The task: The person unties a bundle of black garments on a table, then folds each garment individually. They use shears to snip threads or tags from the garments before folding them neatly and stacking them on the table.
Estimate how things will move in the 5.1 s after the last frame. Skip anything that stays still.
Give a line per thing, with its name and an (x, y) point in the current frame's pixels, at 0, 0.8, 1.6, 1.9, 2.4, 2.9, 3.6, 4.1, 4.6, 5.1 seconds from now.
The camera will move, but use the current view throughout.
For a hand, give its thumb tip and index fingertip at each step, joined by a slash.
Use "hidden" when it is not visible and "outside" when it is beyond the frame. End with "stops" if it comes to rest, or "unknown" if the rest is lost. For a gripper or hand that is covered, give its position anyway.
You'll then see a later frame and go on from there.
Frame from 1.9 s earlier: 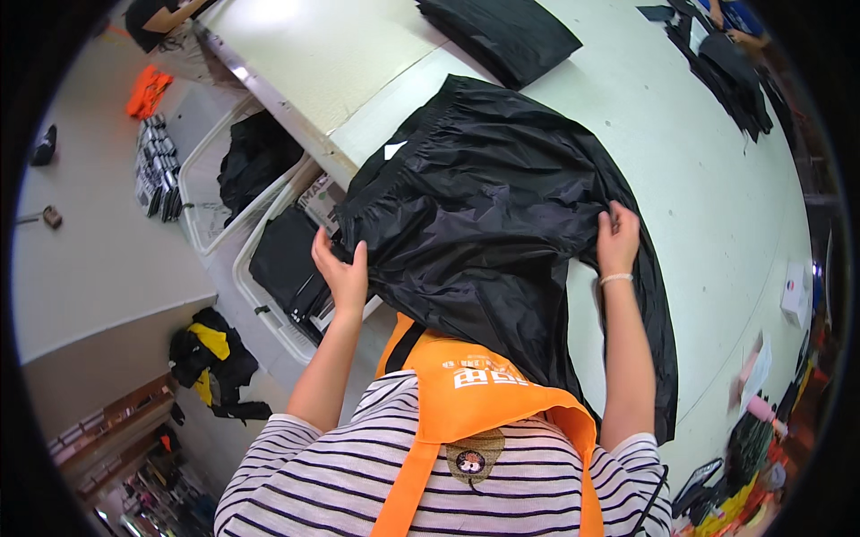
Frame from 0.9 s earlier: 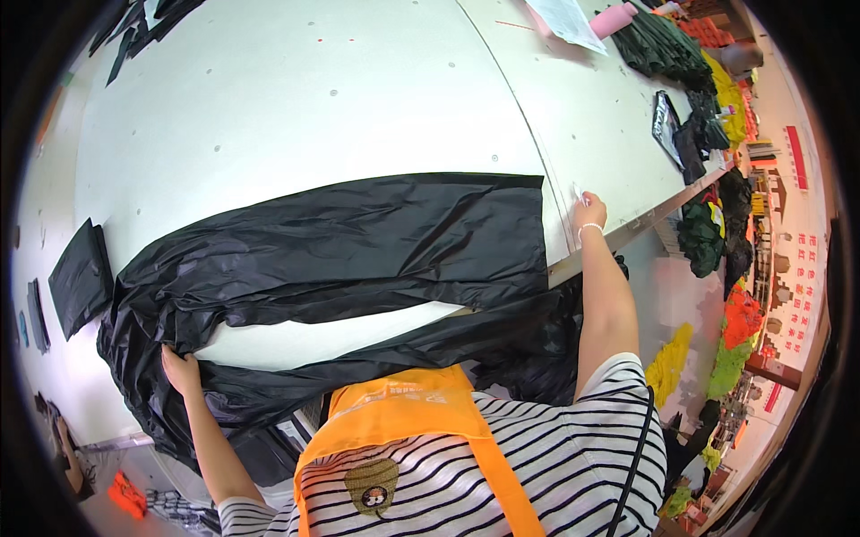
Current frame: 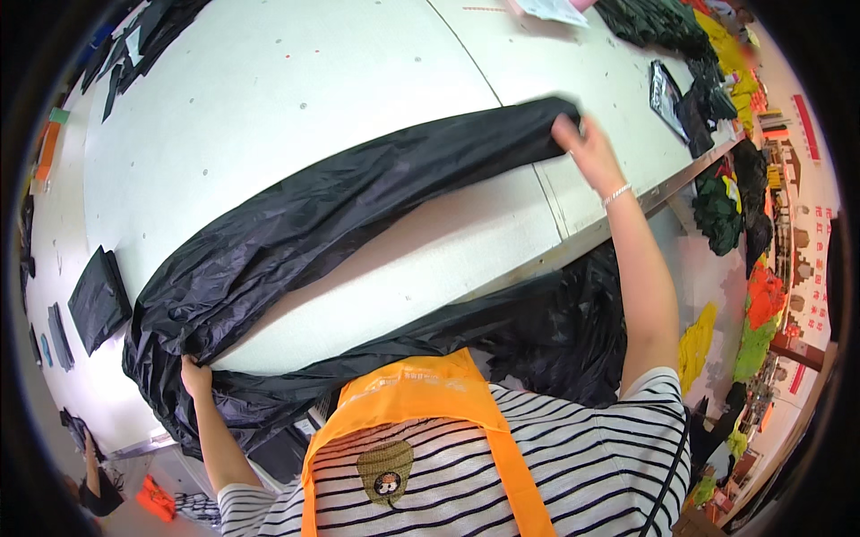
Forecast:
black trousers: (302, 235) (311, 238) (215, 297) (256, 286) (282, 259) (300, 265) (280, 264) (277, 337) (284, 287) (311, 232)
left hand: (198, 367)/(193, 361) (206, 374)/(194, 353) (211, 402)/(191, 397) (218, 459)/(229, 443) (215, 453)/(214, 440) (157, 446)/(154, 434) (174, 451)/(174, 441) (152, 462)/(150, 450) (103, 402)/(104, 390) (219, 348)/(186, 339)
right hand: (563, 128)/(574, 119) (553, 158)/(557, 158) (302, 163)/(300, 149) (580, 271)/(588, 254) (540, 285)/(544, 272) (582, 189)/(557, 195) (509, 183)/(526, 185) (618, 145)/(613, 141) (596, 69)/(585, 77) (525, 136)/(529, 131)

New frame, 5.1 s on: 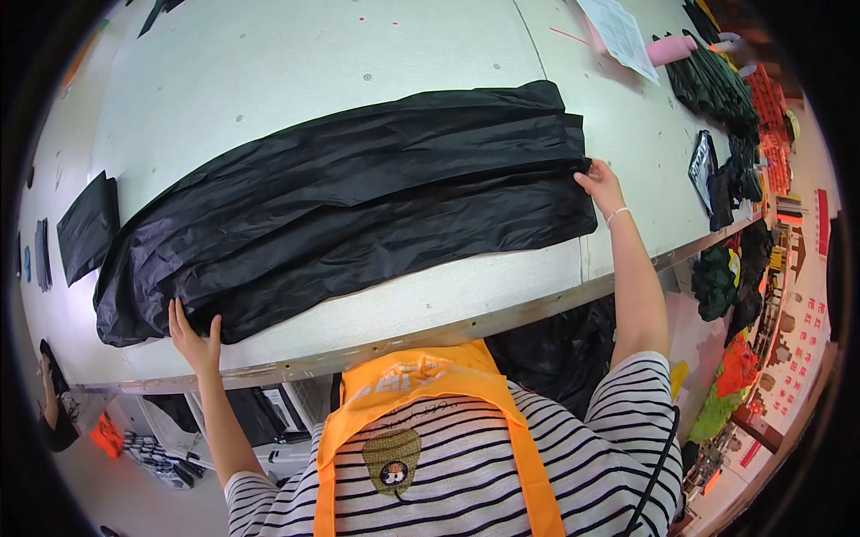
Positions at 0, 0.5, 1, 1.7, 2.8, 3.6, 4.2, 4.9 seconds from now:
black trousers: (343, 215) (356, 206) (360, 201) (359, 215) (273, 253) (208, 282) (170, 284) (157, 305)
left hand: (211, 313)/(178, 298) (188, 312)/(178, 297) (197, 322)/(183, 299) (195, 325)/(180, 301) (196, 376)/(178, 360) (112, 299)/(124, 298) (92, 316)/(94, 298) (107, 314)/(107, 307)
right hand: (574, 172)/(578, 167) (566, 159)/(569, 159) (598, 117)/(612, 109) (604, 89)/(600, 102) (589, 198)/(606, 194) (177, 213)/(187, 213) (176, 211)/(183, 208) (106, 306)/(105, 301)

